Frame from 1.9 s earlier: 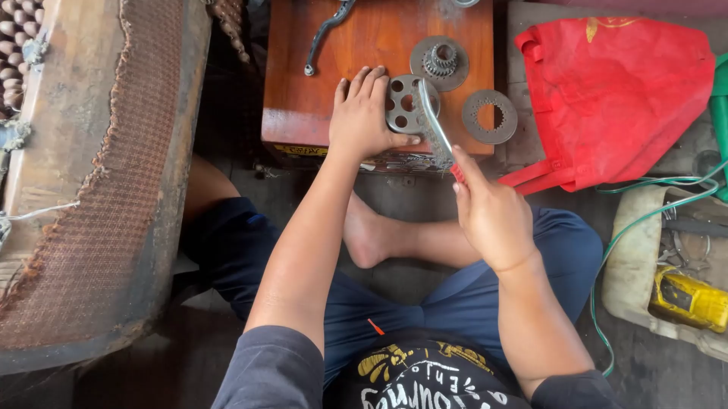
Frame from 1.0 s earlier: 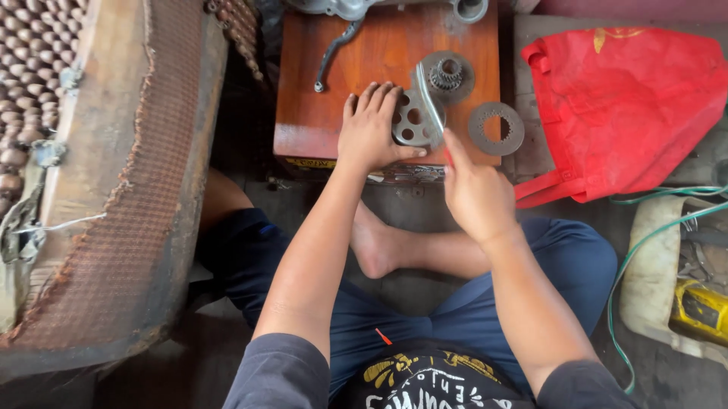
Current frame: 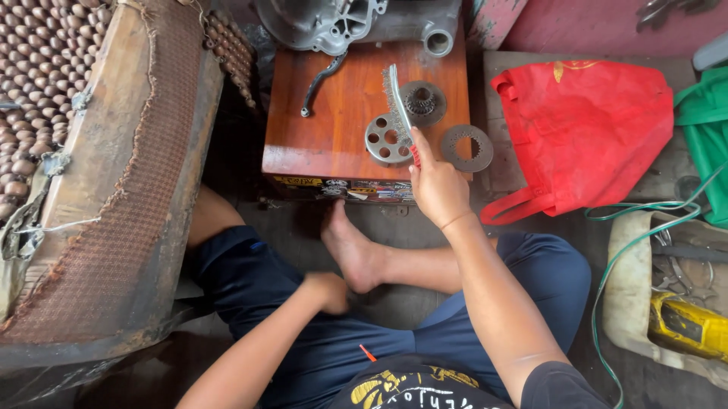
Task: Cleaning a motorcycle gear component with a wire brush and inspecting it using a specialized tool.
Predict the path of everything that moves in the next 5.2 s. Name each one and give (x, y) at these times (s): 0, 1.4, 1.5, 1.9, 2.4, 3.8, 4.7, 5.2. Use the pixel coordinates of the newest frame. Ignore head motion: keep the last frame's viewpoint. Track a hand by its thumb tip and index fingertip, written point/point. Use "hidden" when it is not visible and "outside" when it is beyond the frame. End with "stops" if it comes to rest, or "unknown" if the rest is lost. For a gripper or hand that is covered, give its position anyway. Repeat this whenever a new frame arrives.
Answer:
wire brush with red handle: (405, 119) (410, 117) (409, 118) (411, 116) (411, 118) (414, 130) (426, 146) (415, 138)
left hand: (343, 305)/(335, 299) (307, 300)/(316, 289) (308, 300)/(315, 292) (309, 305)/(311, 303) (353, 289)/(348, 274) (407, 173)/(374, 113) (413, 170)/(369, 118) (409, 171)/(371, 118)
right hand: (416, 168)/(416, 130) (418, 166)/(420, 126) (418, 167)/(421, 127) (417, 166)/(420, 127) (417, 166)/(422, 128) (441, 163)/(432, 136) (459, 182)/(448, 153) (440, 178)/(433, 149)

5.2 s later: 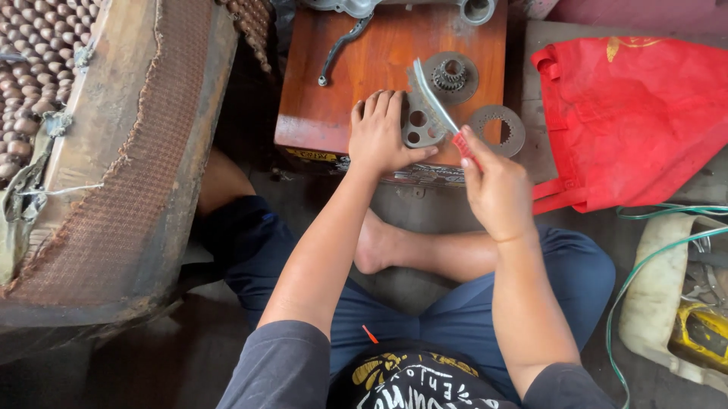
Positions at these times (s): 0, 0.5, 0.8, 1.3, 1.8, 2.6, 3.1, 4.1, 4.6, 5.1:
wire brush with red handle: (447, 118) (458, 131) (440, 111) (458, 122) (444, 113) (459, 122) (449, 116) (457, 124) (442, 114) (448, 123)
right hand: (471, 164)/(465, 132) (492, 175)/(480, 145) (466, 159)/(459, 127) (492, 154)/(489, 125) (472, 153)/(462, 128) (493, 161)/(480, 137) (476, 156)/(464, 130) (487, 161)/(477, 137) (467, 155)/(461, 128) (475, 158)/(483, 127)

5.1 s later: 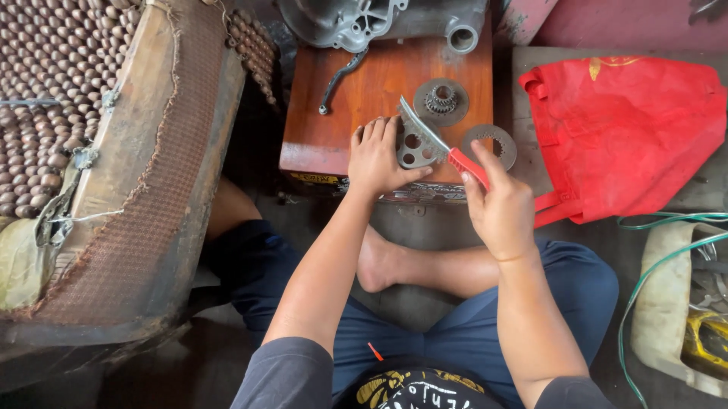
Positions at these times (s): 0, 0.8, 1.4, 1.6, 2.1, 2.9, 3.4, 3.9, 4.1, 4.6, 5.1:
right hand: (470, 177)/(474, 147) (480, 174)/(471, 152) (479, 172)/(467, 154) (479, 171)/(468, 156) (478, 165)/(467, 150) stops

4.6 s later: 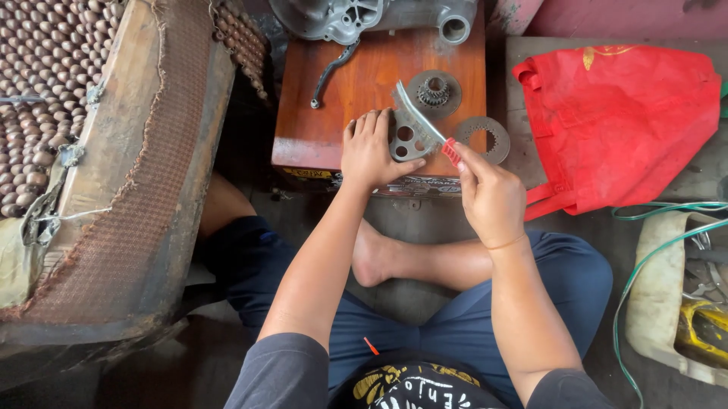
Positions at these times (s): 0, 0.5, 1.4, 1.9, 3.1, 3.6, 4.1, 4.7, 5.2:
wire brush with red handle: (436, 133) (438, 132) (438, 119) (439, 123) (450, 114) (451, 107) (443, 119) (451, 112) (444, 123)
right hand: (465, 166)/(453, 146) (468, 162)/(455, 143) (468, 159)/(458, 139) (464, 158)/(456, 136) (479, 156)/(476, 135) (479, 155)/(478, 134) (472, 157)/(471, 135) (479, 156)/(478, 135) (476, 156)/(471, 136)

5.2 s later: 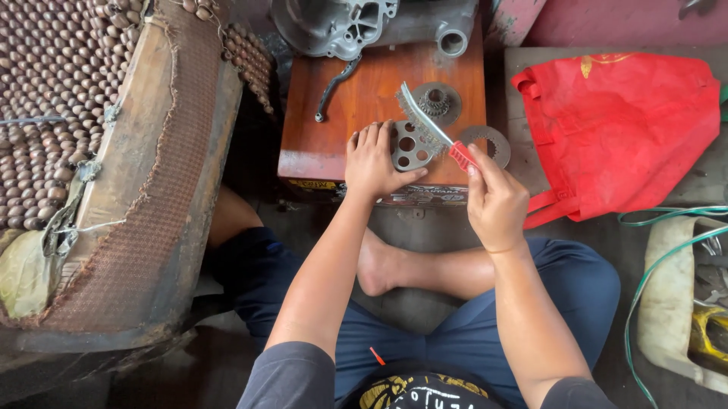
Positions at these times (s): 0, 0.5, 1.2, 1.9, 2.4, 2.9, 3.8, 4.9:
wire brush with red handle: (441, 135) (435, 141) (438, 141) (443, 131) (430, 137) (426, 138) (435, 137) (423, 143)
right hand: (474, 166)/(468, 147) (462, 173)/(452, 151) (467, 169)/(457, 150) (474, 165)/(465, 143) (455, 169)/(450, 145) (458, 169)/(451, 146) (466, 166)/(458, 149) (431, 172)/(443, 146)

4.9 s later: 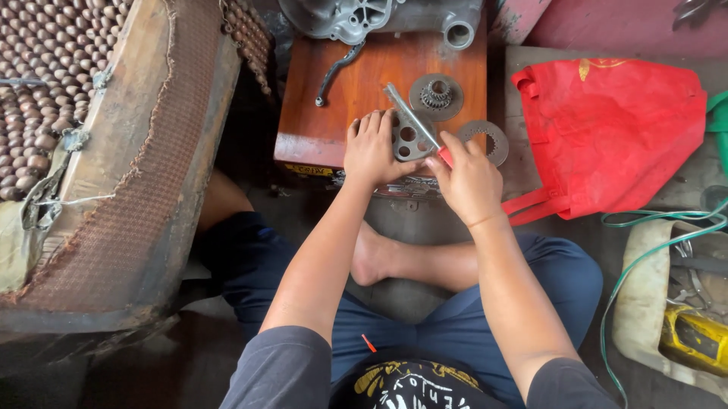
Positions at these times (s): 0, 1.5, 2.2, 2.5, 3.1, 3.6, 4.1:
wire brush with red handle: (425, 134) (603, 113) (651, 150) (601, 159) (457, 139) (432, 115) (427, 112)
left hand: (425, 166)/(390, 111) (428, 163)/(404, 108) (431, 163)/(407, 110) (431, 163)/(406, 110) (436, 170)/(404, 113) stops
right hand: (432, 163)/(445, 138) (604, 117)/(607, 119) (642, 153)/(644, 145) (580, 166)/(593, 161) (470, 180)/(467, 134) (448, 148)/(438, 107) (445, 143)/(432, 104)

